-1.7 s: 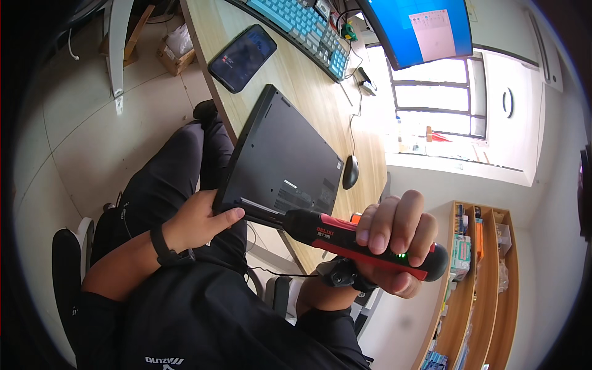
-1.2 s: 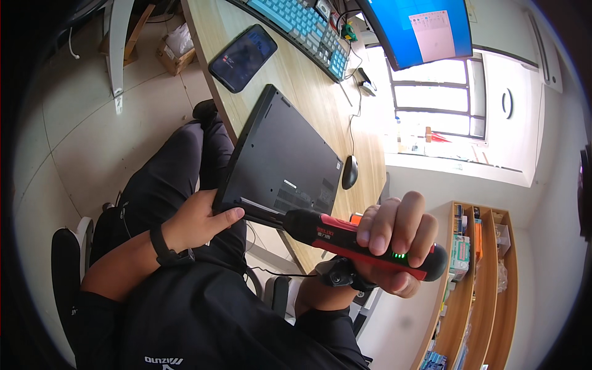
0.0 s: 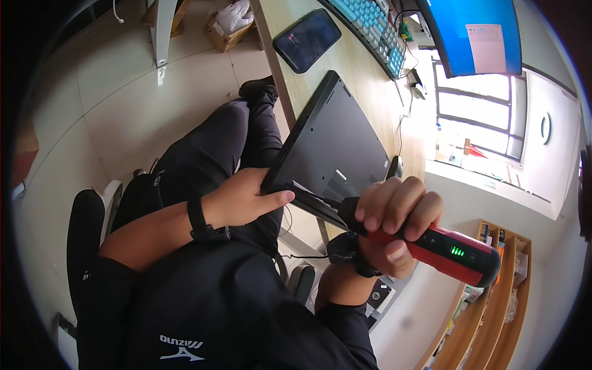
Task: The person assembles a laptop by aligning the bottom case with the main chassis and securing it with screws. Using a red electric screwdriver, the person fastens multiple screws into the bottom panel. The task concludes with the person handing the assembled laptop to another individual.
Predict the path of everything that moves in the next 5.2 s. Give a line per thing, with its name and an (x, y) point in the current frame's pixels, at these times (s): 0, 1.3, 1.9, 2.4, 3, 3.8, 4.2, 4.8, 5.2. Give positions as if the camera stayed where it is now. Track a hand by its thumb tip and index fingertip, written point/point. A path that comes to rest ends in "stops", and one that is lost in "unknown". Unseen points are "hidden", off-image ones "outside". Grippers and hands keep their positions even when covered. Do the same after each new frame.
red electric screwdriver: (413, 239) (412, 237) (410, 244) (437, 228) (426, 221) (425, 221) (426, 221) (438, 229) (437, 235)
left hand: (292, 196)/(289, 191) (293, 194)/(278, 198) (293, 194)/(281, 196) (287, 194)/(275, 201) (281, 191)/(270, 201) (275, 187)/(269, 200) (276, 188)/(269, 199) (275, 189)/(268, 199) (269, 184)/(262, 198)
right hand: (387, 257)/(415, 233) (386, 250)/(415, 232) (373, 263)/(404, 247) (435, 239)/(446, 223) (431, 219)/(431, 213) (429, 219)/(426, 211) (426, 217)/(426, 210) (431, 250)/(445, 228) (436, 224)/(453, 221)

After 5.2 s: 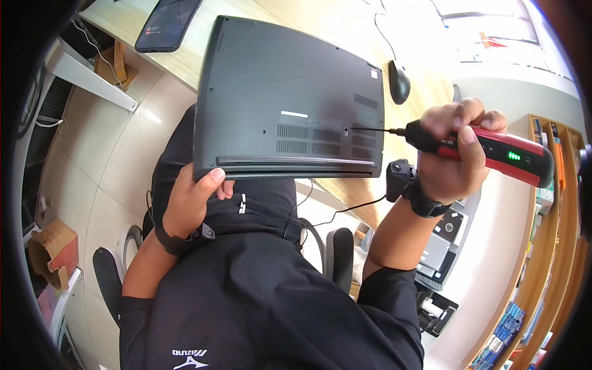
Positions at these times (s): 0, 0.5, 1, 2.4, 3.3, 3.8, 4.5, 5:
black laptop: (289, 100) (289, 103) (289, 102) (287, 99) (310, 108) (320, 111) (307, 130) hidden
red electric screwdriver: (474, 150) (463, 141) (465, 139) (467, 123) (484, 185) (484, 186) (475, 157) (502, 178)
left hand: (219, 169)/(227, 184) (214, 175)/(232, 173) (250, 185)/(259, 189) (339, 205)/(354, 177) (348, 202)/(366, 177) (352, 197)/(371, 174) (341, 195)/(351, 175) (332, 193)/(334, 180)
right hand: (465, 131)/(491, 118) (450, 124)/(475, 114) (446, 124)/(466, 107) (438, 140)/(446, 101) (478, 212)/(484, 156) (453, 208)/(467, 154) (450, 195)/(462, 161) (456, 187)/(451, 160)

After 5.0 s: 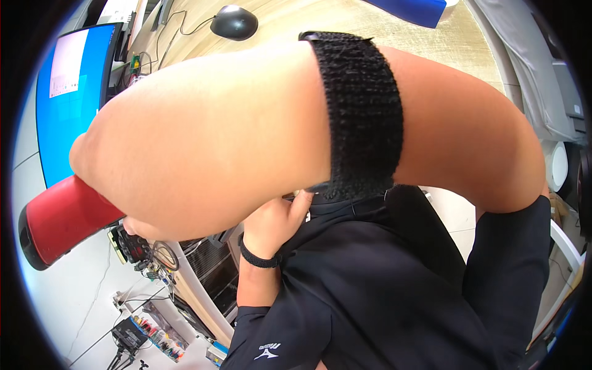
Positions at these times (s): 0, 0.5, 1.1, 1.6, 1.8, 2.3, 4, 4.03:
black laptop: hidden hidden (206, 216) (218, 153) (224, 153) (229, 153) (210, 175) (209, 175)
red electric screwdriver: (74, 215) (72, 208) (88, 157) (124, 23) (140, 29) (119, 55) (93, 115) (82, 129)
left hand: (313, 179)/(299, 168) (312, 180)/(301, 169) (320, 179)/(303, 149) (326, 174)/(306, 131) (330, 173)/(309, 130) (332, 171)/(308, 128) (204, 205)/(220, 197) (204, 203)/(220, 196)
right hand: (143, 210)/(143, 169) (148, 212)/(142, 178) (137, 182)/(143, 140) (127, 70)/(127, 31) (140, 61)/(139, 22) (126, 82)/(122, 45) (73, 140)/(79, 91) (64, 156)/(67, 106)

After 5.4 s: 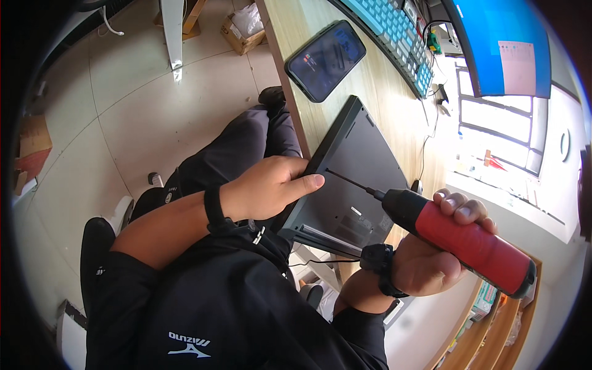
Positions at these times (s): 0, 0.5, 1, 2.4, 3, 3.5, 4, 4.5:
red electric screwdriver: (453, 237) (457, 231) (457, 228) (482, 147) (481, 145) (482, 142) (482, 146) (484, 155)
left hand: (322, 179)/(307, 190) (324, 180)/(308, 188) (322, 183)/(309, 189) (315, 187)/(304, 193) (317, 186)/(305, 194) (318, 188)/(305, 194) (314, 187)/(304, 189) (304, 191)/(296, 190)
right hand: (448, 288)/(495, 221) (455, 276)/(497, 206) (456, 277)/(495, 208) (502, 163)/(508, 126) (494, 154)/(501, 119) (493, 152)/(494, 115) (490, 150)/(495, 124) (480, 147)/(491, 128)

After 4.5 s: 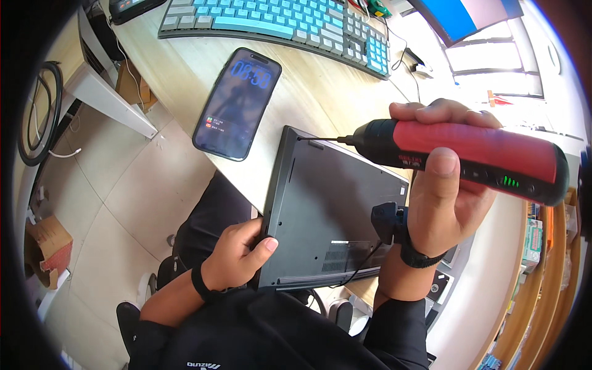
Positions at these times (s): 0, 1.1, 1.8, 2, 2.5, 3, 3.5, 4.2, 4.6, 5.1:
black laptop: (326, 211) (327, 214) (319, 223) (324, 225) (329, 218) (329, 219) (327, 217) (318, 215) stops
red electric screwdriver: (458, 155) (465, 138) (446, 96) (412, 75) (519, 166) (486, 179) (486, 183) (489, 180) (491, 181) (488, 177)
left hand: (276, 241)/(275, 237) (274, 242)/(276, 232) (261, 232)/(267, 227) (260, 231)/(267, 224) (261, 232)/(266, 225) (259, 233)/(264, 221) (255, 232)/(260, 220) (242, 226)/(251, 216) (244, 228)/(253, 215) (250, 229)/(256, 216)
right hand: (444, 152)/(463, 101) (417, 133)/(437, 89) (372, 125)/(417, 57) (354, 143)/(400, 59) (518, 185)/(510, 126) (492, 195)/(488, 152) (488, 199)/(481, 156) (479, 198)/(478, 152) (482, 197)/(481, 155) (476, 190)/(476, 151)

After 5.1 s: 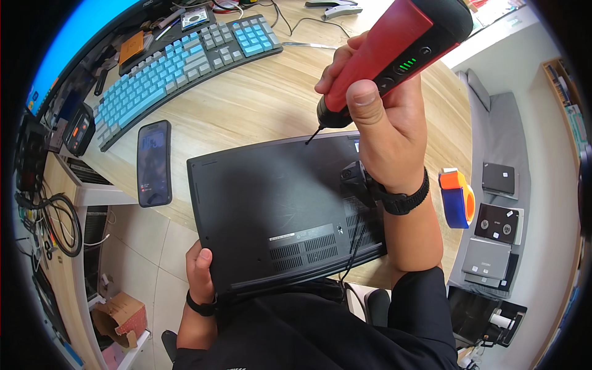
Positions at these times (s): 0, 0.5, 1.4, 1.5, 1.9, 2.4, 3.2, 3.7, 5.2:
red electric screwdriver: (388, 55) (386, 58) (460, 90) (458, 87) (456, 85) (455, 86) (456, 90) (455, 89) (464, 93)
left hand: (204, 249)/(225, 235) (205, 249)/(226, 236) (201, 247)/(223, 235) (199, 246)/(222, 236) (196, 245)/(220, 239) (198, 246)/(221, 236) (199, 246)/(220, 234) (200, 246)/(220, 235) (219, 245)/(234, 231)
right hand: (357, 91)/(351, 40) (367, 96)/(342, 44) (467, 99)/(450, 65) (463, 98)/(445, 63) (464, 94)/(440, 59) (459, 95)/(438, 64) (451, 97)/(440, 69) (449, 97)/(437, 68) (460, 77)/(454, 75)

